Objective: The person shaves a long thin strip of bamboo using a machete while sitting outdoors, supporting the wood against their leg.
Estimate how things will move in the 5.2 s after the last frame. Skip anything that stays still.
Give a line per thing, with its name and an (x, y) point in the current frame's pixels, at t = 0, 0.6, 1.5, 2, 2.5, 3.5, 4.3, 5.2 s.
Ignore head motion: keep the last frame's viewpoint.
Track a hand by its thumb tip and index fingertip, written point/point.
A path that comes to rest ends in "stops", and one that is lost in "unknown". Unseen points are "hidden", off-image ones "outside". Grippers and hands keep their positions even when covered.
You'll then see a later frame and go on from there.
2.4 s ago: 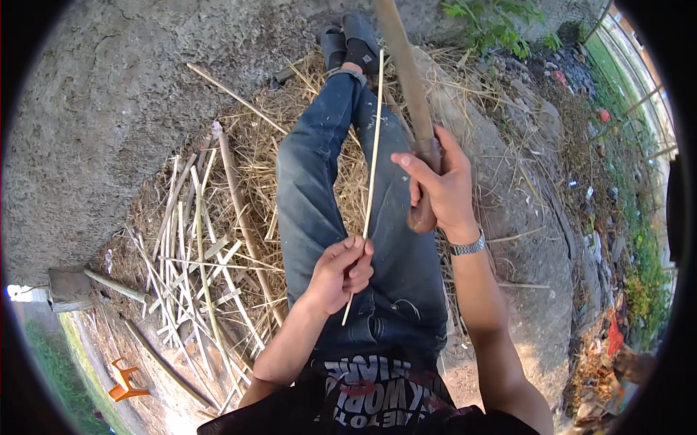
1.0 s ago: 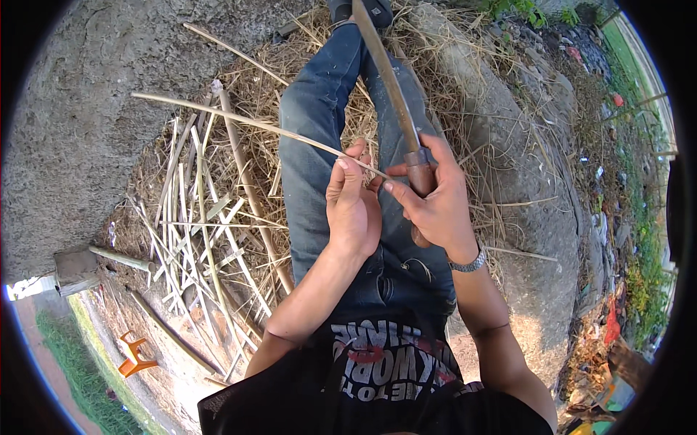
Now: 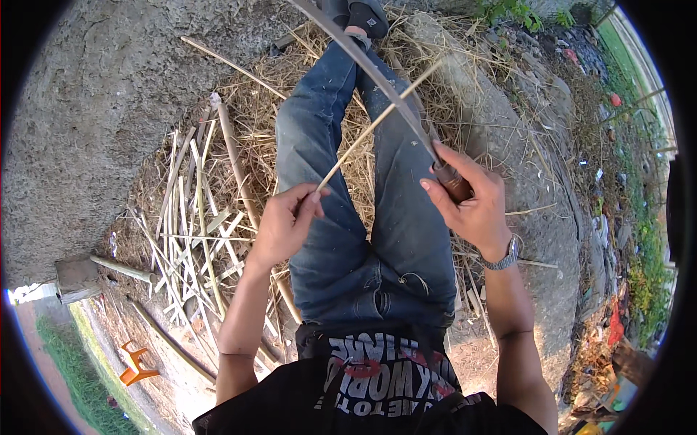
machete with wooden handle: (390, 92) (304, 153) (363, 86) (302, 121) (320, 108) (342, 89) (346, 100) (388, 77)
long thin bamboo strip: (376, 124) (368, 108) (362, 97) (357, 88) (366, 118) (369, 117) (378, 145) (384, 150)
left hand: (317, 192)/(324, 190) (338, 183)/(349, 184) (330, 178)/(333, 169) (329, 171)/(331, 162) (333, 191)/(336, 182) (332, 198)/(332, 188) (347, 219)/(350, 213) (348, 225)/(361, 226)
right hand: (428, 180)/(437, 140) (380, 191)/(354, 169) (414, 142)/(417, 107) (381, 160)/(360, 135) (397, 140)/(384, 112) (401, 145)/(394, 114) (407, 151)/(398, 125) (414, 135)/(408, 105)

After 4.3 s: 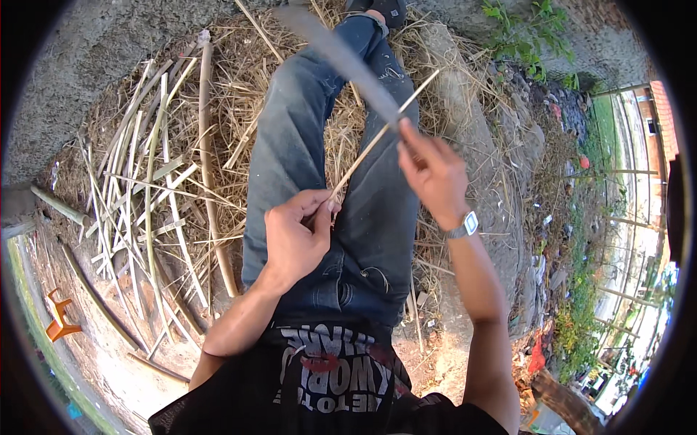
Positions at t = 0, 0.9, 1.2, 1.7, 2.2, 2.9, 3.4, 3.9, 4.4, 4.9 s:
machete with wooden handle: (362, 78) (418, 74) (301, 141) (426, 79) (484, 69) (393, 95) (367, 103) (307, 130) (287, 147) (289, 167)
long thin bamboo strip: (381, 134) (387, 141) (377, 134) (366, 149) (313, 126) (249, 148) (276, 160) (377, 123) (373, 120) (372, 124)
left hand: (327, 200)/(330, 194) (329, 207)/(340, 211) (330, 200)/(341, 205) (306, 220)/(314, 217) (270, 219)/(277, 215) (324, 172)/(324, 163) (258, 166)/(245, 165) (306, 187)/(313, 175) (311, 188)/(317, 177) (312, 194)/(323, 188)
right hand: (404, 148)/(406, 121) (419, 136)/(427, 107) (380, 185)/(373, 158) (432, 141)/(445, 114) (466, 114)/(478, 97) (387, 185)/(402, 162) (388, 192)/(405, 169) (362, 199)/(364, 162) (356, 197)/(349, 169) (363, 214)/(353, 189)

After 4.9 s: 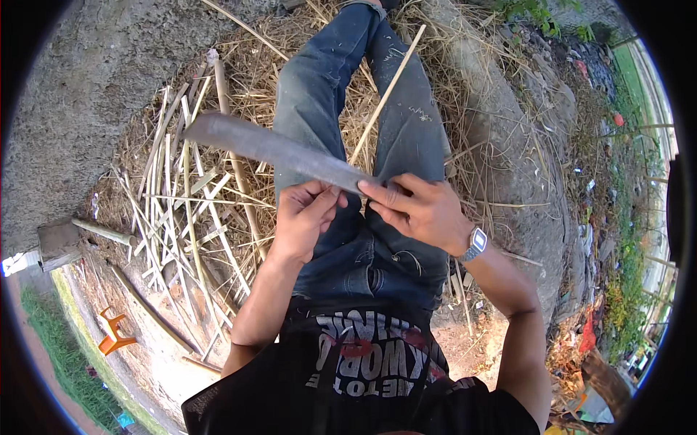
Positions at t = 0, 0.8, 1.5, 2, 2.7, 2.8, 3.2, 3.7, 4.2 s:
machete with wooden handle: (305, 161) (456, 58) (401, 53) (323, 107) (416, 61) (398, 68) (333, 91) (412, 28) (483, 70)
long thin bamboo strip: (380, 107) (358, 132) (368, 122) (383, 99) (377, 100) (370, 102) (359, 118) (385, 144) (367, 82)
left hand: (332, 183)/(343, 177) (309, 220)/(322, 210) (314, 184)/(318, 167) (336, 156)/(339, 141) (333, 173)/(337, 162) (337, 171)/(347, 160) (339, 169)/(354, 161) (341, 211)/(354, 201) (304, 161)/(310, 159)
right hand: (386, 197)/(370, 174) (452, 95)/(457, 71) (412, 118)/(413, 88) (387, 166)/(377, 135) (426, 112)/(435, 86) (413, 122)/(421, 94) (391, 163)/(389, 129) (427, 79)/(428, 53) (483, 111)/(496, 97)

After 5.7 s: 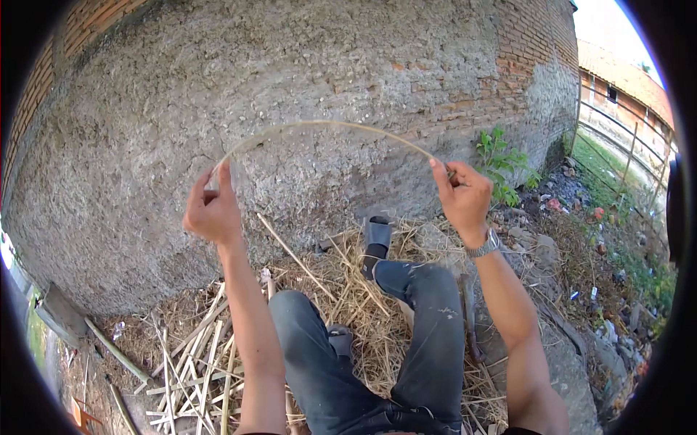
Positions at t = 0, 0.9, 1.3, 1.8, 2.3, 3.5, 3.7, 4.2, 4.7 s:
machete with wooden handle: (470, 321) hidden hidden hidden (477, 327) (440, 163) (344, 197) (325, 232) (339, 201)
long thin bamboo strip: (327, 123) (326, 200) (341, 211) (329, 201) (333, 213) (337, 214) (340, 213) (334, 221) (341, 219)
left hand: (225, 163)/(210, 168) (318, 204)/(316, 201) (333, 217)/(335, 220) (333, 209)/(337, 209) (330, 221)/(335, 218) (335, 218)/(341, 218) (337, 218)/(343, 220) (329, 229)/(336, 232) (341, 221)/(346, 225)
right hand: (435, 161)/(445, 167) (395, 173)/(398, 165) (355, 194)/(357, 188) (380, 207)/(383, 203) (467, 349)/(479, 342) (438, 208)/(440, 206) (377, 217)/(386, 219) (359, 239)/(371, 232) (367, 218)/(380, 213)

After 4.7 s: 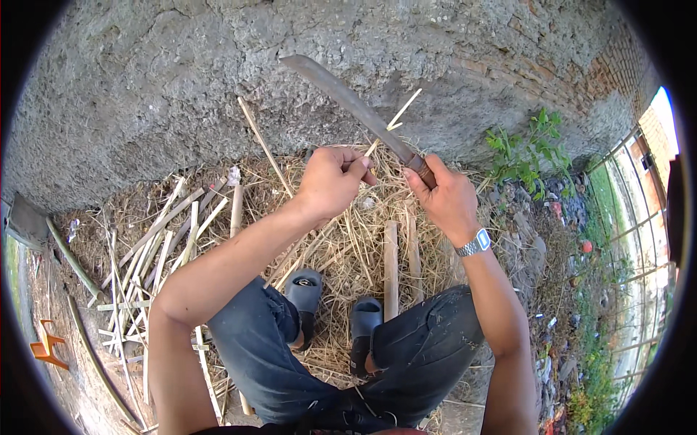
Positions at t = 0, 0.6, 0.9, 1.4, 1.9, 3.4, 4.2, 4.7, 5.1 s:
machete with wooden handle: (365, 115) (464, 155) (345, 144) (443, 108) (467, 160) (405, 100) (408, 123) (378, 138) (384, 122)
long thin bamboo strip: (365, 156) (347, 148) (360, 160) (360, 189) (342, 155) (335, 109) (343, 154) (346, 205) (355, 144)
left hand: (365, 159)/(369, 165) (338, 154)/(347, 166) (355, 162)/(361, 169) (350, 187)/(354, 201) (339, 161)/(345, 155) (381, 153)/(386, 150) (266, 103)/(287, 108) (332, 197)/(336, 178) (328, 180)/(341, 181)
right hand: (408, 170)/(428, 166) (463, 175)/(466, 191) (398, 210)/(419, 203) (456, 168)/(467, 186) (463, 176)/(463, 193) (398, 194)/(413, 179) (422, 210)/(440, 203) (420, 222)/(438, 209) (416, 210)/(439, 194)

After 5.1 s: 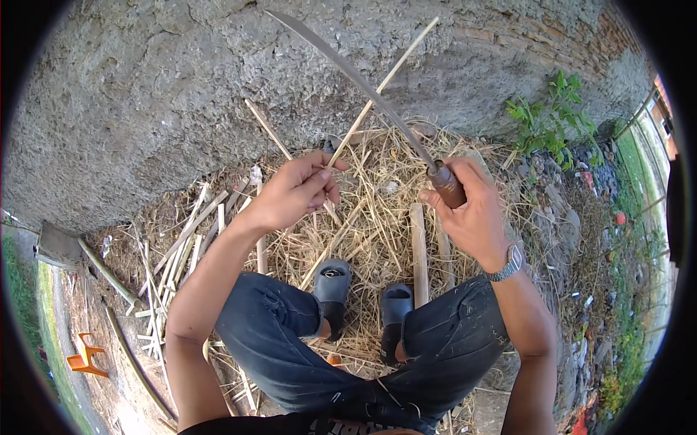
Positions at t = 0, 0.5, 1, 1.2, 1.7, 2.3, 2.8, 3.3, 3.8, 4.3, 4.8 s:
machete with wooden handle: (378, 101) (348, 126) (331, 138) (333, 139) (331, 144) (383, 99) (474, 85) (447, 72) (385, 103) (361, 123) (367, 138)
long thin bamboo strip: (354, 128) (376, 133) (373, 137) (368, 141) (375, 147) (380, 166) (381, 168) (386, 144) (384, 162) (378, 152) (376, 154)
left hand: (329, 168)/(344, 168) (353, 166)/(370, 168) (350, 167)/(351, 188) (350, 167)/(351, 188) (354, 174)/(350, 197) (357, 188)/(347, 212) (341, 202)/(327, 227) (353, 182)/(363, 200) (354, 190)/(359, 210) (349, 188)/(356, 209) (347, 193)/(354, 215)
right hand: (424, 190)/(447, 171) (398, 194)/(432, 188) (391, 202)/(425, 184) (392, 198)/(425, 183) (392, 200)/(423, 184) (416, 167)/(443, 172) (483, 142)/(499, 165) (475, 154)/(484, 167) (423, 177)/(445, 175) (414, 187)/(438, 185) (432, 189)/(456, 187)

